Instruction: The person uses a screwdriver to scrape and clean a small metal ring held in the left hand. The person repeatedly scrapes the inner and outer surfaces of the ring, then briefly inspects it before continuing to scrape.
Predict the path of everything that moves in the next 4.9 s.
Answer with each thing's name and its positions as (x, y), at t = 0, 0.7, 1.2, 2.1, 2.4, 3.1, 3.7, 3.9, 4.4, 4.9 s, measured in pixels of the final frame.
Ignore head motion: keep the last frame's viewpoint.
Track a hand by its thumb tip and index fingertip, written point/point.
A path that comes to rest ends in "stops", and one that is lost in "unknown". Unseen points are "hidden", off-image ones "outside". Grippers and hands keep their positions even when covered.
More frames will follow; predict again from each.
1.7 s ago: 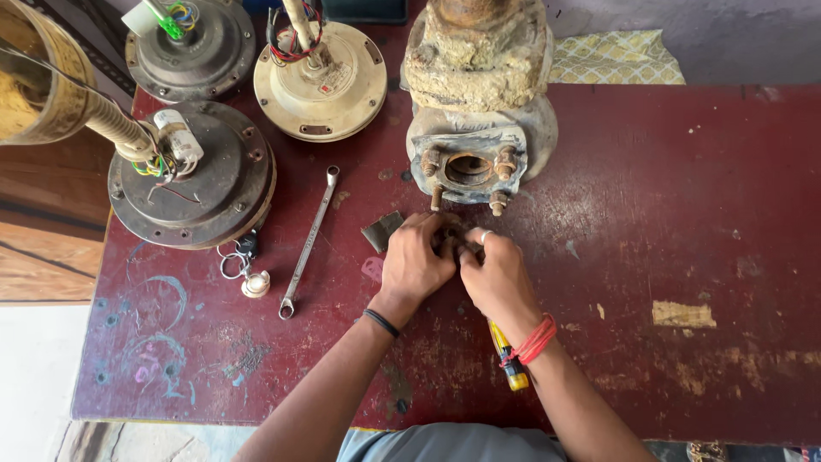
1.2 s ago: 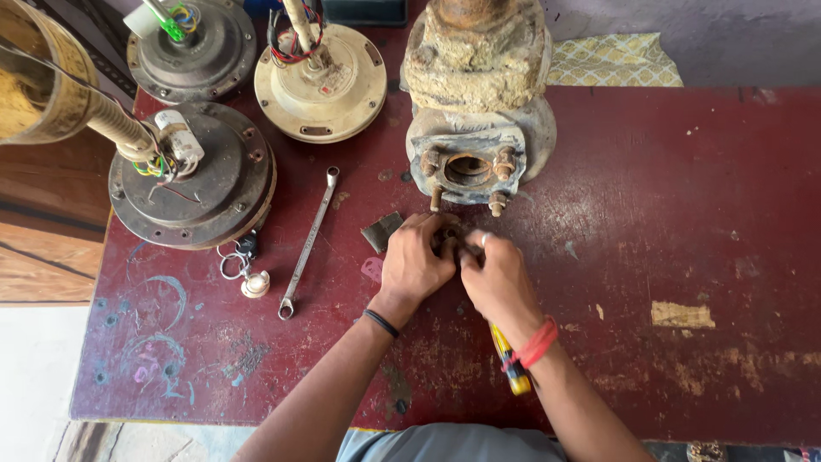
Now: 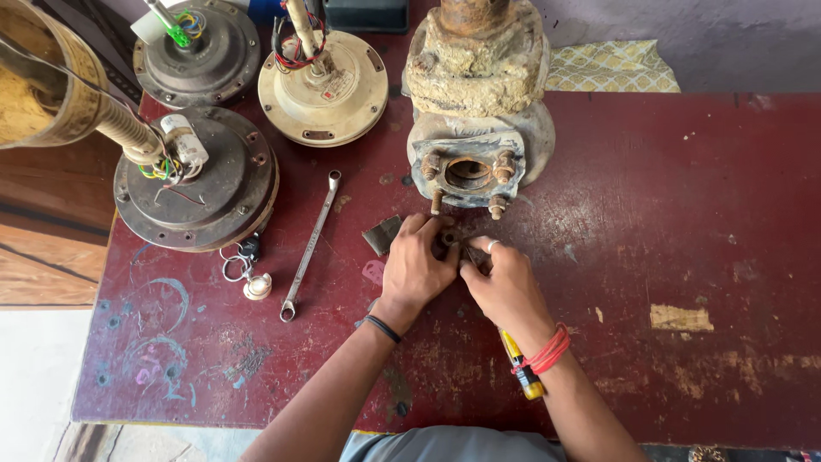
yellow-handled screwdriver: (507, 339) (494, 340) (494, 340) (578, 318) (583, 328) stops
dark folded sandpaper piece: (381, 235) (381, 235) (381, 235) (436, 213) (427, 202) (458, 210) (456, 210) (451, 207) (460, 209) (456, 203)
left hand: (453, 247)/(450, 222) (442, 250)/(448, 226) (447, 254)/(450, 230) (428, 215)/(422, 209) (432, 198)/(418, 197) (438, 201)/(452, 214) (433, 200)/(447, 217) (432, 195)/(446, 213) (429, 191)/(443, 213) (427, 192)/(454, 203)
right hand: (466, 263)/(470, 241) (462, 261)/(464, 248) (463, 259)/(465, 241) (512, 287)/(515, 270) (489, 303)/(494, 283) (467, 309)/(467, 295) (500, 256)/(497, 253) (503, 248)/(504, 241) (494, 248)/(496, 240) (493, 242)/(492, 237)

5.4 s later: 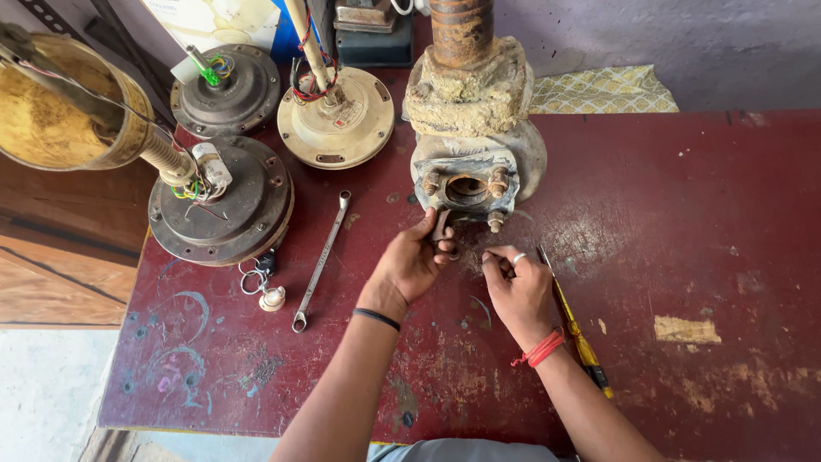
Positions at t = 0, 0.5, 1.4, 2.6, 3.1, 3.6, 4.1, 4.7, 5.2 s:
dark folded sandpaper piece: (441, 226) (450, 218) (457, 261) (451, 220) (462, 223) (437, 213) (437, 213) (423, 216) (453, 220)
left hand: (428, 205)/(447, 212) (426, 215)/(449, 219) (460, 259)/(455, 277) (430, 209)/(454, 223) (437, 213)/(448, 230) (434, 213)/(439, 227) (434, 216)/(442, 217) (439, 223)/(440, 222) (433, 208)/(449, 226)
right hand: (488, 255)/(489, 252) (492, 257)/(491, 253) (472, 277)/(473, 251) (480, 267)/(483, 260) (479, 280)/(479, 275) (476, 281)/(477, 278) stops

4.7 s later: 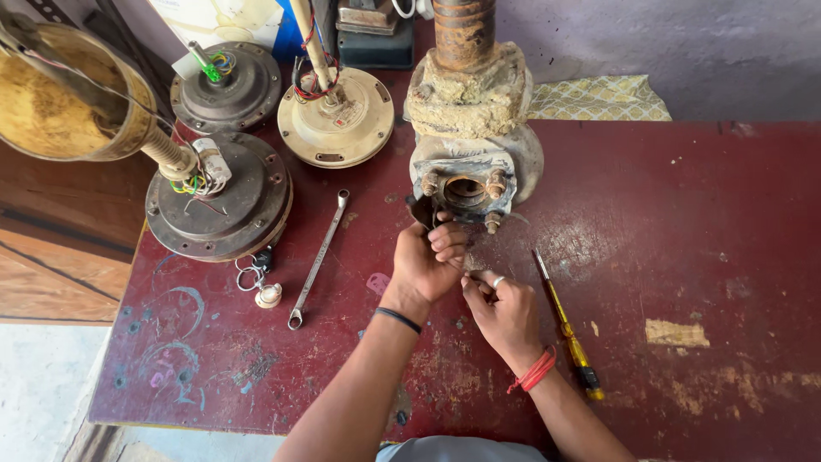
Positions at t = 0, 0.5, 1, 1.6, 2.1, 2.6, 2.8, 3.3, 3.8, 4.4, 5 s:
dark folded sandpaper piece: (423, 212) (453, 217) (455, 221) (437, 211) (454, 222) (457, 219) (461, 227) (454, 215) (454, 218) (456, 215) (429, 216)
left hand: (439, 220)/(440, 218) (433, 205)/(449, 222) (436, 204)/(440, 225) (436, 208)/(439, 217) (447, 210)/(450, 232) (446, 215)/(446, 241) (447, 205)/(456, 235) (441, 206)/(445, 234) (434, 205)/(442, 232) (443, 208)/(435, 232) (420, 203)/(417, 226)
right hand: (468, 280)/(470, 277) (469, 276)/(471, 274) (467, 275)/(470, 271) (471, 275)/(472, 272) (470, 274)/(474, 270) (472, 275)/(476, 271) (472, 274)/(473, 270) (470, 274)/(472, 272) (469, 274)/(473, 269) (470, 274)/(473, 270) (456, 248)/(459, 246)

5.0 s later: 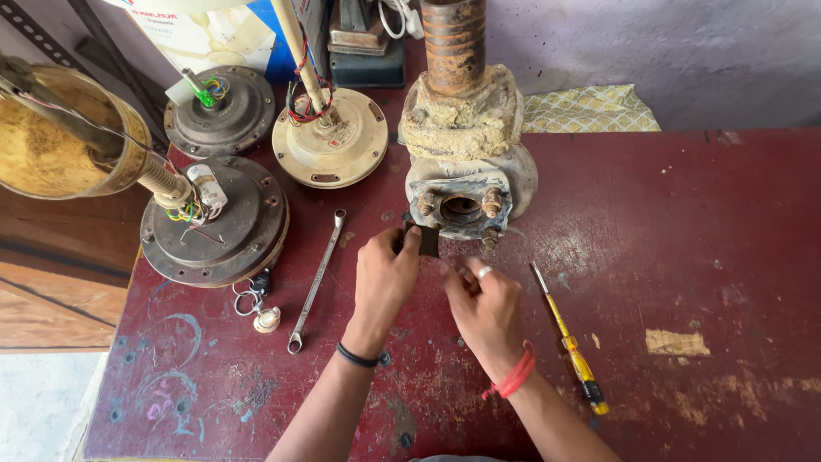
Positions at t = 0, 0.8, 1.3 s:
left hand: (412, 227)/(411, 249) (349, 226)/(346, 238) (357, 226)/(355, 231)
right hand: (451, 270)/(454, 268) (435, 231)/(442, 240) (442, 228)/(443, 246)

